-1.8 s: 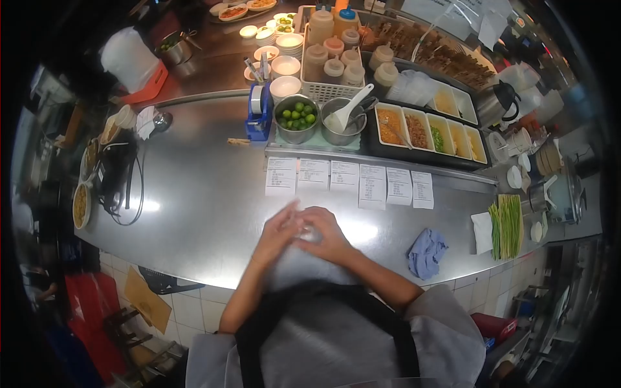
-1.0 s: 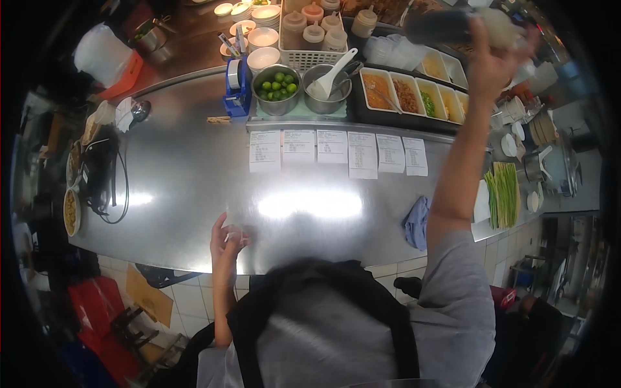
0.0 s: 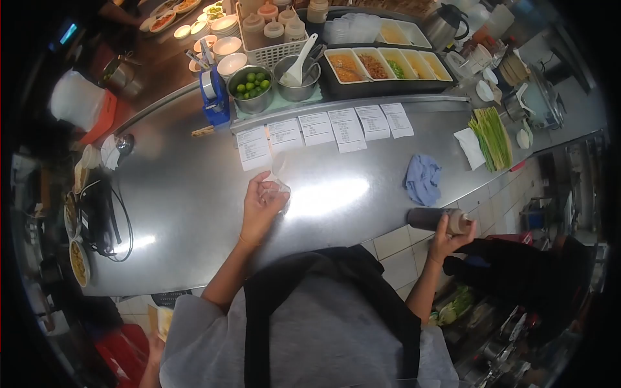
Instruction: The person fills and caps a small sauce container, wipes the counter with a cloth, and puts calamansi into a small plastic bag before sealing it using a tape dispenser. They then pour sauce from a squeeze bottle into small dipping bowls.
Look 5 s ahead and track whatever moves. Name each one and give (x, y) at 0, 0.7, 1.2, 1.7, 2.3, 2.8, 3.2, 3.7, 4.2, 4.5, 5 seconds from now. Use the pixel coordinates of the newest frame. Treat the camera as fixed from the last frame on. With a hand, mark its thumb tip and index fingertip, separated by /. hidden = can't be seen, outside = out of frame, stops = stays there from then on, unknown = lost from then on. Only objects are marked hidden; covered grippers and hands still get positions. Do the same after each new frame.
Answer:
small clear plastic sauce cup with lid: (273, 189) (314, 185) (324, 184) (324, 176) (320, 172) (315, 187) stops
squeeze bottle of dark sauce: (439, 220) (389, 198) (366, 185) (365, 172) (366, 185) (344, 9) (324, 24) stops
square white bowl of fried food: (165, 322) (165, 322) (165, 322) (165, 322) (165, 322) (165, 322) (165, 322) (154, 236) (197, 213) (220, 210) (221, 210)
left hand: (285, 195)/(270, 173) (321, 194)/(307, 162) (333, 194)/(323, 163) (333, 187)/(317, 154) (329, 182)/(310, 151) (321, 198)/(299, 170) (200, 253)/(195, 253) (150, 264)/(147, 256) (188, 245)/(184, 235) (209, 247)/(205, 236) (199, 256)/(194, 254)
right hand: (448, 216)/(475, 220) (383, 208)/(394, 174) (368, 193)/(343, 172) (372, 179)/(349, 164) (356, 201)/(351, 160) (332, 10)/outside (324, 23)/(336, 12) (429, 184)/(432, 176) (431, 169)/(436, 164) (361, 31)/(362, 23) outside

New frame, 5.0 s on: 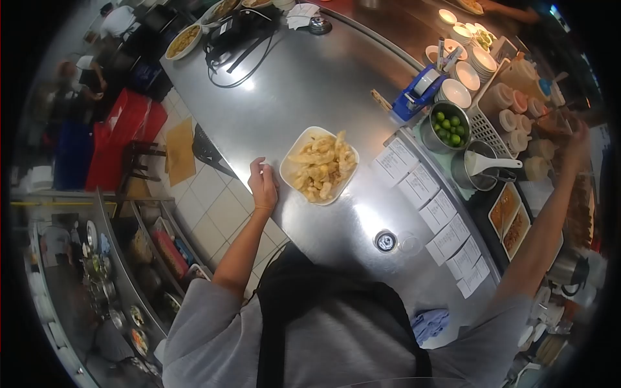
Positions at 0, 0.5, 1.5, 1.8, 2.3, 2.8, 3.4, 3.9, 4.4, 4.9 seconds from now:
left hand: (267, 165)/(265, 158) (265, 165)/(267, 161) (375, 325)/(382, 322) (378, 329)/(395, 325) (361, 311)/(379, 311) (319, 282)/(333, 284) (368, 270)/(385, 235) (383, 263)/(391, 240) (380, 263)/(392, 237) (383, 259)/(389, 239)
right hand: (574, 124)/(578, 121) (309, 106)/(309, 103) (383, 371)/(389, 369) (417, 364)/(423, 363) (431, 331)/(440, 332) (431, 330)/(439, 331) (433, 333)/(441, 336) (429, 266)/(410, 251) (390, 246)/(395, 241) (387, 243)/(398, 237)

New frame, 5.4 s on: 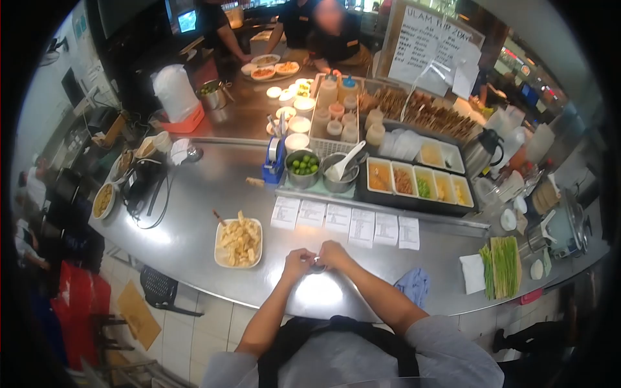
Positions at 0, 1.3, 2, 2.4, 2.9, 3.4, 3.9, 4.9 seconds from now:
small clear plastic sauce cup with lid: (317, 264) (317, 259) (315, 259) (315, 259) (314, 261) (315, 260) (316, 250) (320, 254)
square white bowl of fried food: (239, 242) (239, 242) (239, 242) (239, 242) (239, 242) (239, 242) (240, 243) (223, 195)
left hand: (314, 260)/(315, 253) (312, 254)/(313, 252) (311, 254)/(313, 251) (311, 254)/(312, 251) (308, 257)/(312, 253) (312, 254)/(313, 251) (219, 267)/(222, 264) (205, 204)/(209, 206)
right hand: (319, 263)/(324, 258) (317, 256)/(323, 253) (315, 255)/(323, 253) (315, 256)/(321, 253) (311, 256)/(321, 252) (315, 255)/(323, 252) (324, 249)/(325, 240) (312, 255)/(322, 241)

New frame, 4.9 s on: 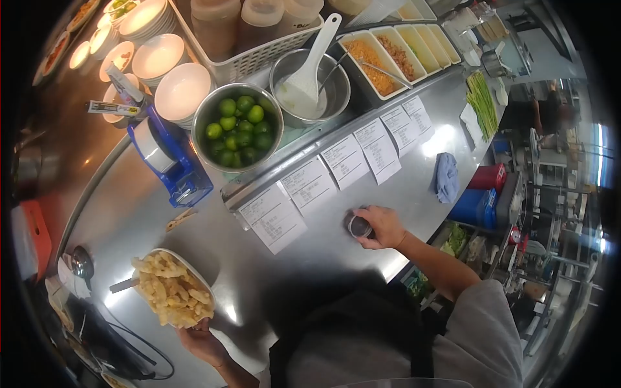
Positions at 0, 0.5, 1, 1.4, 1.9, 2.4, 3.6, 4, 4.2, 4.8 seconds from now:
left hand: (181, 322)/(177, 307) (174, 329)/(174, 309) (175, 328)/(177, 313) (177, 329)/(178, 314) (178, 336)/(172, 320) (179, 332)/(172, 315) (179, 328)/(179, 313) (180, 330)/(177, 313) (178, 331)/(175, 317) (178, 334)/(168, 318)

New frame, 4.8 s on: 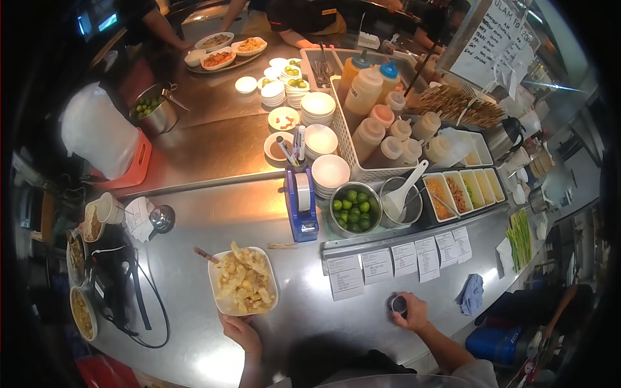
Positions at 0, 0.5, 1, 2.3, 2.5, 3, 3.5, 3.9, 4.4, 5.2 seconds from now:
small clear plastic sauce cup with lid: (399, 305) (398, 304) (398, 304) (397, 305) (398, 305) (401, 306) (415, 317) hidden hidden hidden
blue cleaning cloth: (472, 294) (472, 294) (472, 294) (472, 294) (472, 294) (472, 294) (472, 294) (472, 294) (476, 290) (505, 285)
left hand: (226, 314)/(221, 301) (226, 314)/(221, 300) (225, 314)/(221, 300) (226, 315)/(221, 300) (226, 314)/(222, 300) (228, 315)/(223, 301) (413, 302)/(411, 278) (427, 287)/(419, 264) (424, 291)/(426, 262) (506, 269)/(504, 269)
right hand: (393, 312)/(399, 294) (393, 312)/(401, 294) (393, 313)/(400, 295) (393, 312)/(401, 295) (393, 312)/(402, 294) (394, 313)/(401, 294) (427, 353)/(433, 345) (475, 327)/(474, 328) (481, 286)/(484, 282) (521, 316)/(519, 318)

